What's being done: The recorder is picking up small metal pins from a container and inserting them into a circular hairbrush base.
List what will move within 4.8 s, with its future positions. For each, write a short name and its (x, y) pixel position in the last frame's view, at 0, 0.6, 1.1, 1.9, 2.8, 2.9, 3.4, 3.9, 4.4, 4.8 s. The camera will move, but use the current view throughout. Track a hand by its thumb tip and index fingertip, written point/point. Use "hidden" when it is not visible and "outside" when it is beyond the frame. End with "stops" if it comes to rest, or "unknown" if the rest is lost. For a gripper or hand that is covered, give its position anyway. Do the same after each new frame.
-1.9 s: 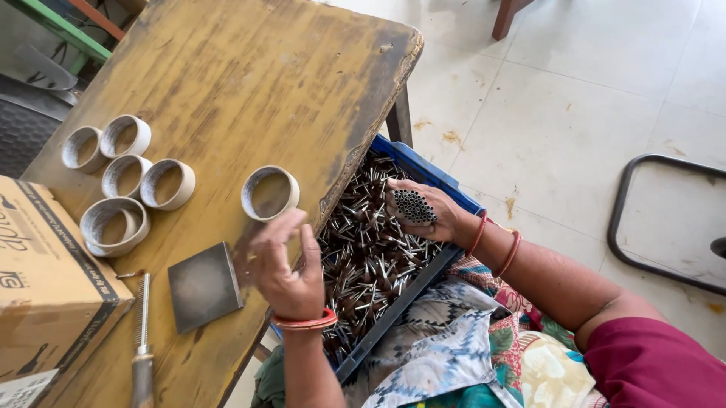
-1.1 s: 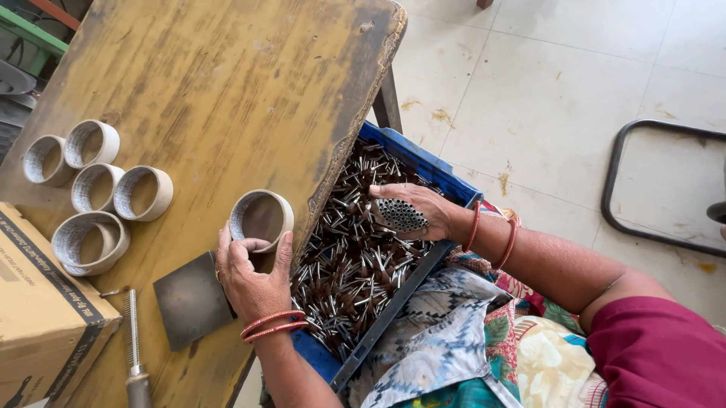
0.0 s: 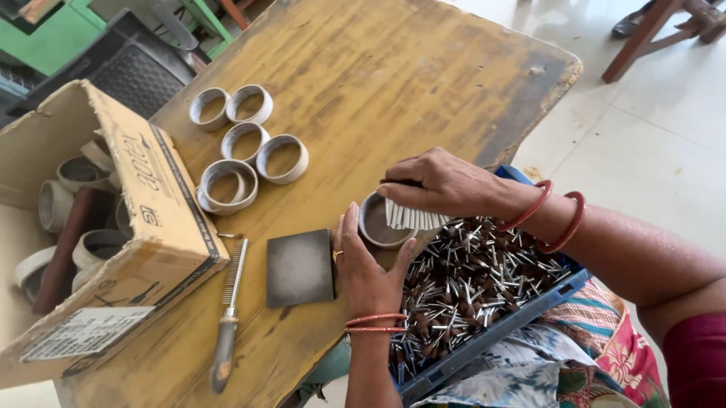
bundle of metal pins with brown bristles: (414, 209) (368, 199) stops
metal comb with grey handle: (229, 317) (229, 317) (229, 317) (229, 317) (229, 317) (229, 317) (229, 317) (228, 317) (292, 155) (400, 129)
left hand: (411, 240)/(344, 207) (420, 258)/(365, 226) (459, 279)/(508, 247) (479, 284)/(466, 260) (483, 267)/(465, 247) (482, 269)/(465, 251) (456, 246)/(453, 241) (427, 261)/(416, 251) (451, 286)/(438, 266) (443, 294)/(424, 244)
right hand: (390, 179)/(391, 188) (422, 221)/(392, 161) (529, 287)/(567, 297) (504, 290)/(490, 235) (482, 272)/(472, 247) (487, 261)/(480, 253) (471, 279)/(463, 268) (240, 350)/(183, 363) (309, 177)/(268, 183) (424, 145)/(396, 140)

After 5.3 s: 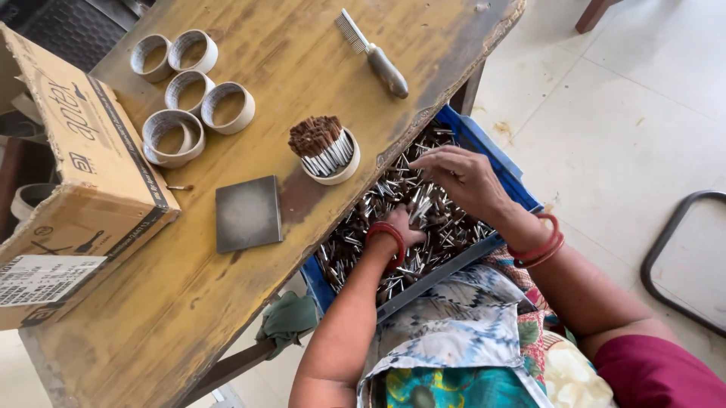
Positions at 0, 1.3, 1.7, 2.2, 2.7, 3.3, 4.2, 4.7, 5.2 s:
handful of metal pins with brown bristles: hidden (401, 196) (400, 199) (387, 191) (400, 196) (389, 201) (389, 195) (399, 201) (389, 192)
left hand: (421, 241)/(400, 214) (406, 196)/(412, 196) (418, 213)/(409, 193) (400, 191)/(403, 188) (410, 189)/(412, 183) (388, 181)/(395, 181) (414, 200)/(408, 189) stops
right hand: (431, 168)/(413, 155) (426, 192)/(415, 185) (414, 210)/(405, 186) (417, 214)/(399, 200) (426, 193)/(416, 184) (413, 241)/(394, 200) (416, 210)/(406, 200) (405, 231)/(394, 185) (419, 208)/(406, 198)

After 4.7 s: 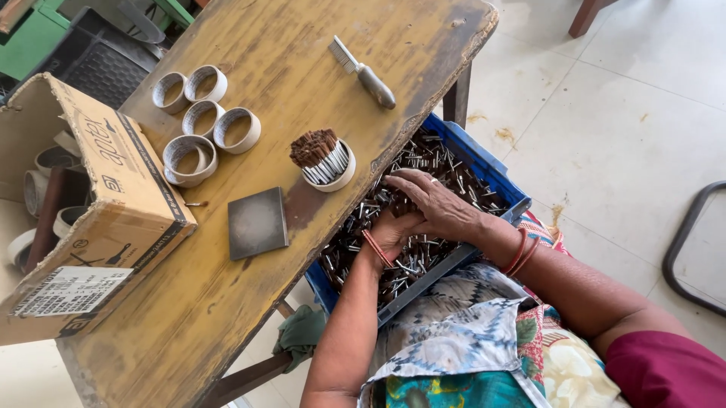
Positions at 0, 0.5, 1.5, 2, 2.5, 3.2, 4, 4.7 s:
left hand: (414, 208)/(413, 192) (415, 205)/(411, 194) (417, 211)/(417, 195) (421, 216)/(418, 201) (394, 191)/(400, 185) (398, 193)/(402, 189) (421, 215)/(420, 193) (427, 206)/(402, 177)
right hand: (400, 235)/(386, 191) (414, 213)/(401, 204) (404, 223)/(393, 205) (411, 216)/(399, 205) (415, 210)/(405, 199) (410, 218)/(400, 207) (411, 240)/(383, 194) (413, 192)/(410, 185)

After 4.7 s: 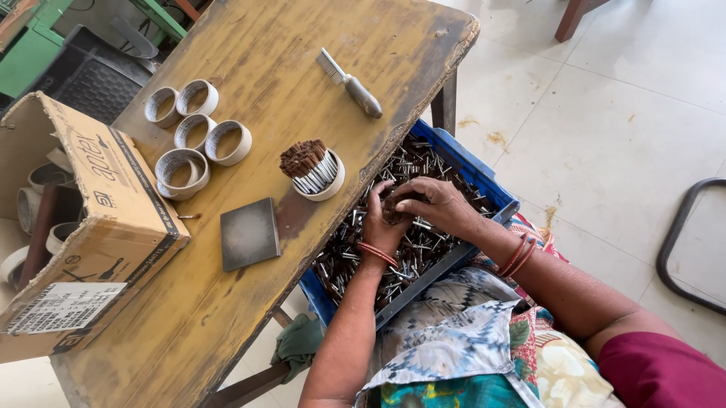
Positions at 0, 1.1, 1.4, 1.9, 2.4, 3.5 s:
handful of metal pins with brown bristles: (395, 206) (391, 207) (405, 211) (405, 211) (395, 206) (392, 223)
left hand: (418, 211)/(392, 183) (416, 214)/(405, 193) (421, 216)/(397, 183) (423, 218)/(399, 179) (420, 221)/(403, 188) (391, 206)/(404, 197)
right hand: (403, 198)/(400, 191) (402, 199)/(403, 194) (404, 197)/(403, 195) (408, 198)/(407, 196) (413, 195)/(409, 192) (403, 248)/(396, 241)

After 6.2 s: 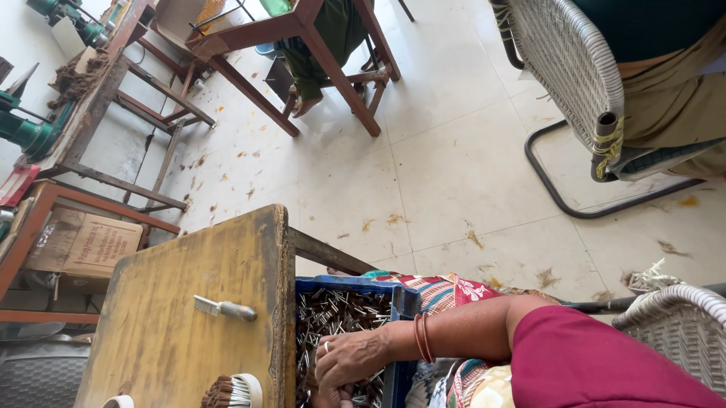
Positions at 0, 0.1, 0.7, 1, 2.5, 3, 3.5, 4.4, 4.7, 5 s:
handful of metal pins with brown bristles: hidden (319, 385) (327, 372) (333, 362) (224, 381) stops
right hand: (342, 393)/(333, 394) (326, 381)/(316, 381) (351, 401)/(306, 394) outside/(293, 377) outside/(229, 405) (307, 395)/(304, 388) (339, 359)/(349, 345) (352, 364)/(371, 343) (353, 368)/(369, 348) (349, 364)/(371, 340)

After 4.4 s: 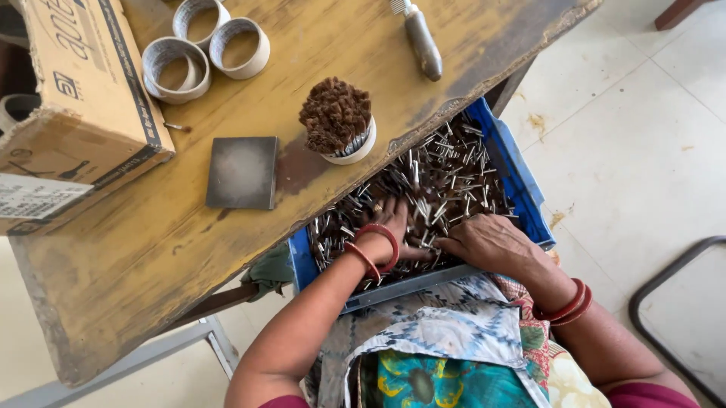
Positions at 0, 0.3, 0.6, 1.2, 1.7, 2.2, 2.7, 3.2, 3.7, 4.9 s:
left hand: (431, 242)/(393, 183) (410, 245)/(384, 190) (411, 221)/(394, 181) (433, 226)/(430, 196) (408, 185)/(419, 189) (433, 215)/(432, 188) (427, 209)/(422, 166) (410, 171)/(419, 174) (428, 202)/(422, 180) (425, 195)/(427, 172)
right hand: (439, 245)/(465, 249) (435, 247)/(458, 249) (437, 241)/(470, 249) (420, 223)/(418, 171) (407, 229)/(417, 214) (430, 251)/(442, 248) (410, 211)/(413, 175) (418, 207)/(413, 193) (433, 203)/(421, 194) (416, 224)/(417, 162)

